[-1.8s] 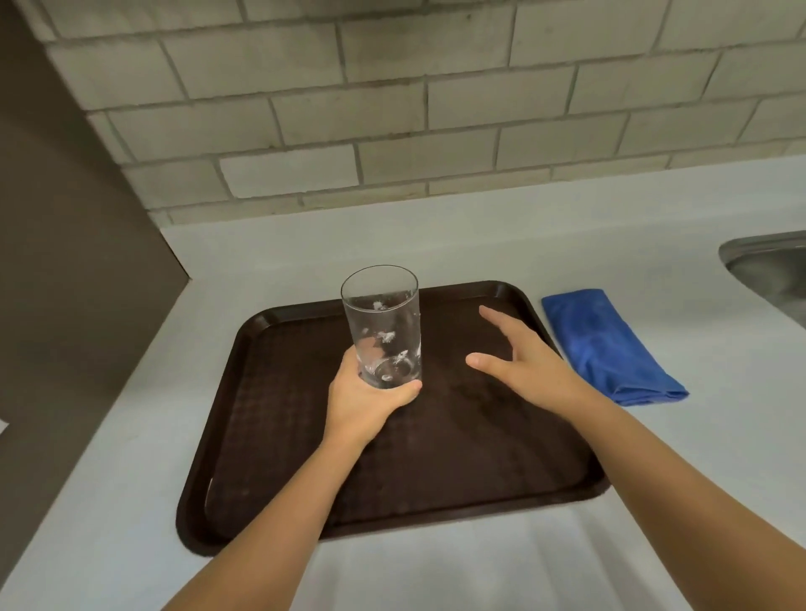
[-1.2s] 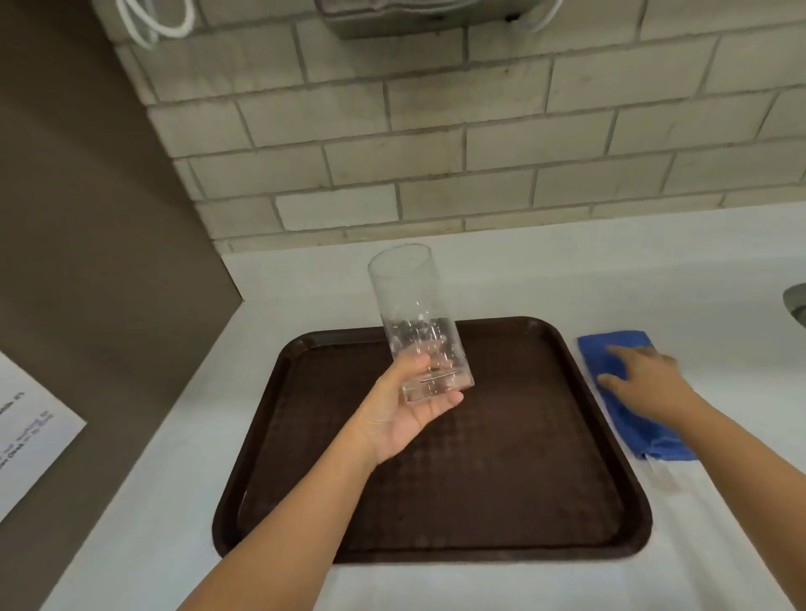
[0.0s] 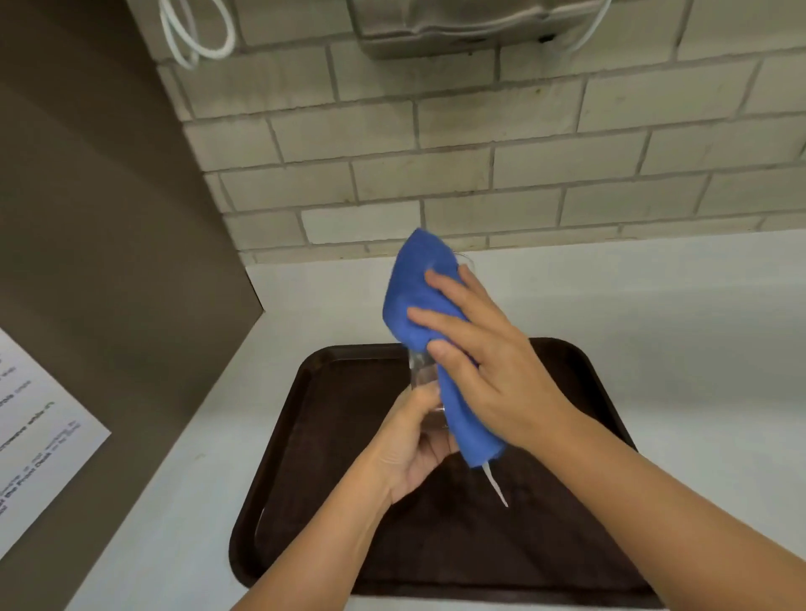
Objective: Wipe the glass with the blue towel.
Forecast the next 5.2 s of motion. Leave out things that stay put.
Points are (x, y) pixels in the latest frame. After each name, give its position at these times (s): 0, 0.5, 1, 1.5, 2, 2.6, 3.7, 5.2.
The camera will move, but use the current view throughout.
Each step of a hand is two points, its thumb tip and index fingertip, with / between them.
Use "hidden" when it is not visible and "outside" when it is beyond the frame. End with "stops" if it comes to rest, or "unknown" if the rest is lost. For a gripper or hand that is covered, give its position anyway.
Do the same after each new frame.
clear drinking glass: (435, 343) (412, 337) (420, 330) (426, 308) (470, 319) (427, 299) (418, 301) (393, 300)
blue towel: (441, 343) (419, 316) (427, 308) (478, 315) (507, 364) (473, 274) (473, 286) (424, 296)
left hand: (463, 395)/(483, 384) (433, 387)/(466, 369) (450, 384)/(471, 365) (443, 366)/(482, 342) (483, 325)/(437, 300) (454, 322)/(468, 317) (421, 321)/(468, 320) (394, 318)/(437, 303)
right hand: (428, 336)/(406, 302) (416, 307)/(401, 272) (423, 293)/(406, 258) (475, 293)/(478, 252) (514, 337)/(492, 324) (459, 256)/(455, 209) (466, 268)/(455, 244) (405, 327)/(395, 257)

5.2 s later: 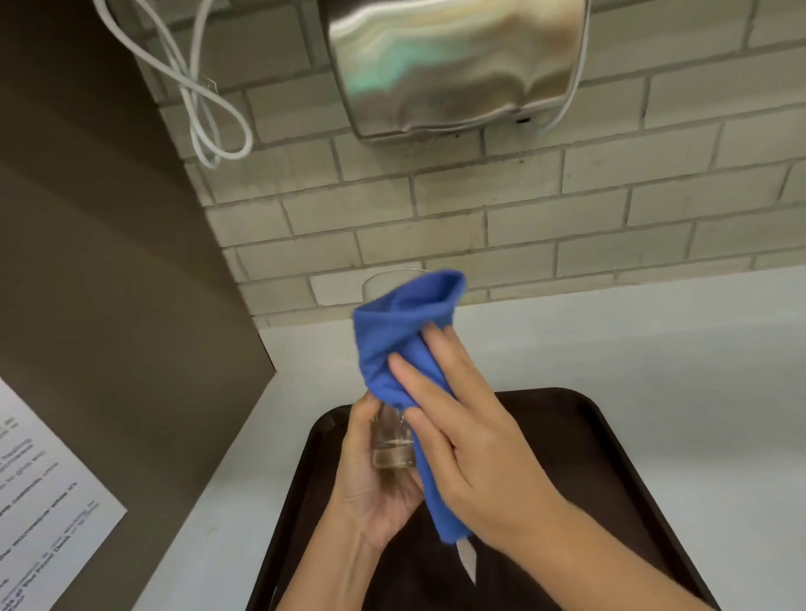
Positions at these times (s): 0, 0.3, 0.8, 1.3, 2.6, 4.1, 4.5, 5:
clear drinking glass: (394, 372) (404, 362) (413, 336) (443, 336) (384, 353) (417, 343) (451, 410) (446, 407)
blue towel: (416, 384) (443, 337) (448, 304) (484, 382) (410, 321) (469, 352) (505, 403) (497, 418)
left hand: (395, 392)/(437, 370) (399, 388)/(447, 374) (402, 353)/(455, 345) (428, 346)/(465, 344) (383, 358)/(430, 347) (435, 344)/(455, 339) (458, 414)/(488, 398) (458, 408)/(488, 390)
right hand: (405, 401)/(392, 335) (436, 323)/(436, 271) (438, 285)/(432, 243) (481, 373)/(486, 314) (406, 312)/(385, 268) (446, 334)/(457, 280) (491, 374)/(466, 364) (482, 407)/(482, 347)

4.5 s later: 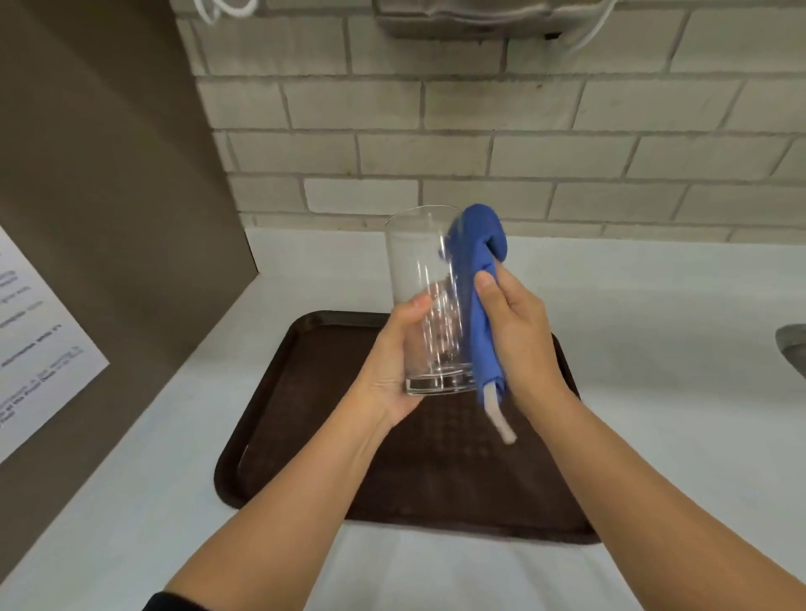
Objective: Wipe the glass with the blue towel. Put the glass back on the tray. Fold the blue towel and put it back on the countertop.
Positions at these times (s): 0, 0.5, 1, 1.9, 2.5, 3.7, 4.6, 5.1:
clear drinking glass: (431, 300) (427, 294) (408, 299) (429, 282) (407, 280) (420, 340) stops
blue towel: (480, 302) (472, 308) (437, 327) (472, 316) (453, 288) (600, 385) (558, 354) (692, 359)
left hand: (437, 302)/(466, 295) (438, 292)/(467, 289) (411, 292)/(440, 306) (441, 288)/(429, 249) (442, 294)/(427, 265) (448, 368)/(410, 319) (605, 289)/(588, 298) (712, 270)/(709, 295)
right hand: (473, 274)/(451, 263) (460, 297)/(470, 243) (426, 335)/(417, 281) (478, 281)/(457, 272) (455, 250)/(462, 203) (631, 330)/(612, 344) (546, 344)/(533, 315) (754, 315)/(733, 307)

